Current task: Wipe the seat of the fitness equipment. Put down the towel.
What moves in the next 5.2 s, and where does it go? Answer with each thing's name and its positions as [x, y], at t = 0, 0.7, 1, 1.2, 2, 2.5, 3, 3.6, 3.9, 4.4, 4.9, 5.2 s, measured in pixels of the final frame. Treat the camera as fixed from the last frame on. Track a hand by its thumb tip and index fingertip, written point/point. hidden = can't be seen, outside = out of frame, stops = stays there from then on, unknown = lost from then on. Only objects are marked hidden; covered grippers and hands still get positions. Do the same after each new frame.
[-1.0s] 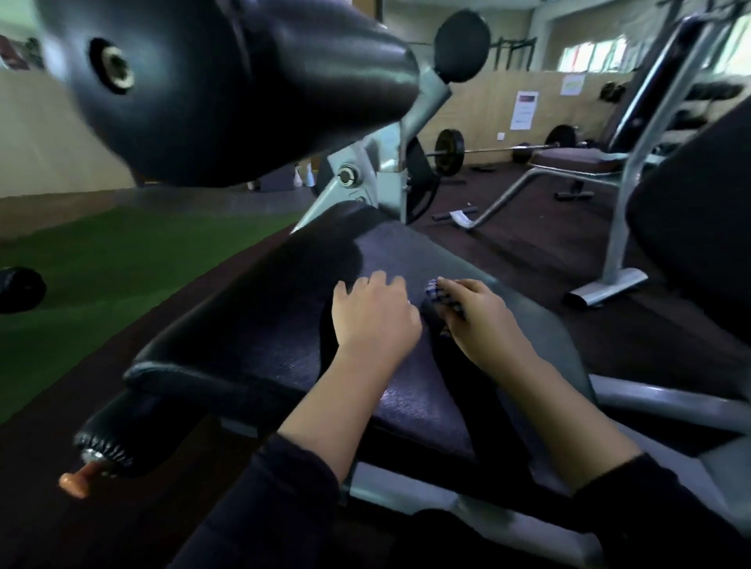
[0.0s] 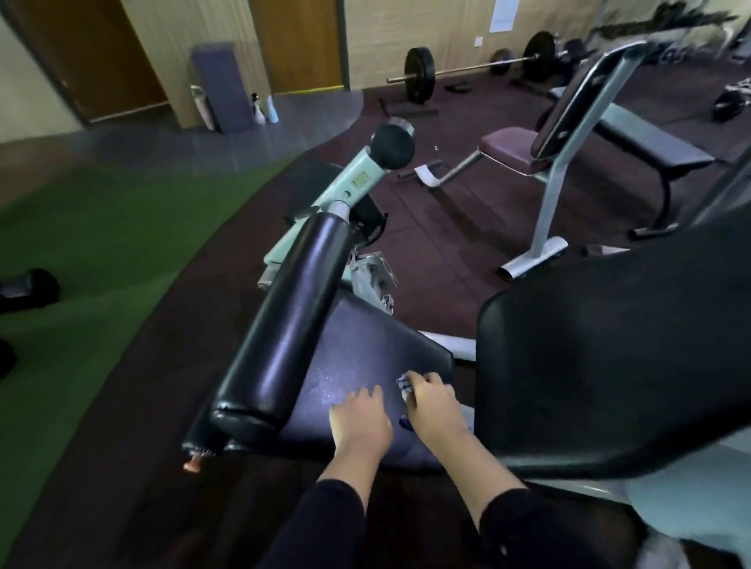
blue and white checkered towel: [405, 387] [98, 548] outside outside outside [17, 226] [129, 147] [182, 95] [200, 77] [220, 50] [219, 39] [216, 30]
left hand: [380, 404]/[377, 383] outside/[16, 552] outside outside outside outside [102, 145]/[109, 149] [168, 90]/[171, 94] [186, 73]/[189, 77] [209, 47]/[210, 51] [209, 33]/[210, 36] [208, 26]/[209, 28]
right hand: [403, 410]/[407, 376] [93, 558]/[104, 525] outside outside outside [10, 223]/[30, 220] [126, 145]/[135, 146] [180, 93]/[184, 96] [198, 75]/[202, 78] [219, 47]/[222, 50] [218, 36]/[219, 40] [215, 29]/[216, 32]

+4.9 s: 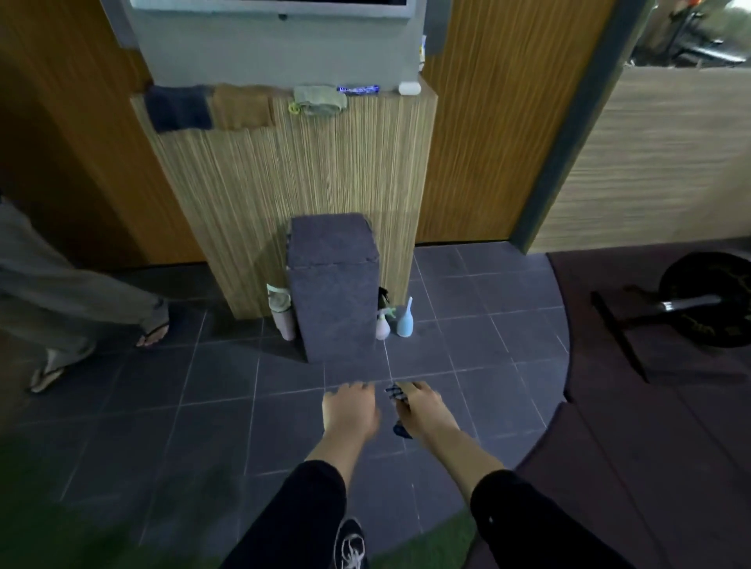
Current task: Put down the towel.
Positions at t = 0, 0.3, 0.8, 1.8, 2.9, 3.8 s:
blue and white checkered towel: [398, 397] [375, 307] [355, 220] [327, 201] [338, 239] [334, 223]
left hand: [373, 400]/[369, 387] [356, 307]/[355, 302] [345, 218]/[348, 212] [317, 196]/[322, 196] [333, 237]/[328, 233] [328, 212]/[327, 205]
right hand: [397, 398]/[394, 389] [373, 309]/[371, 304] [350, 221]/[353, 220] [340, 196]/[337, 201] [342, 241]/[340, 234] [339, 216]/[338, 210]

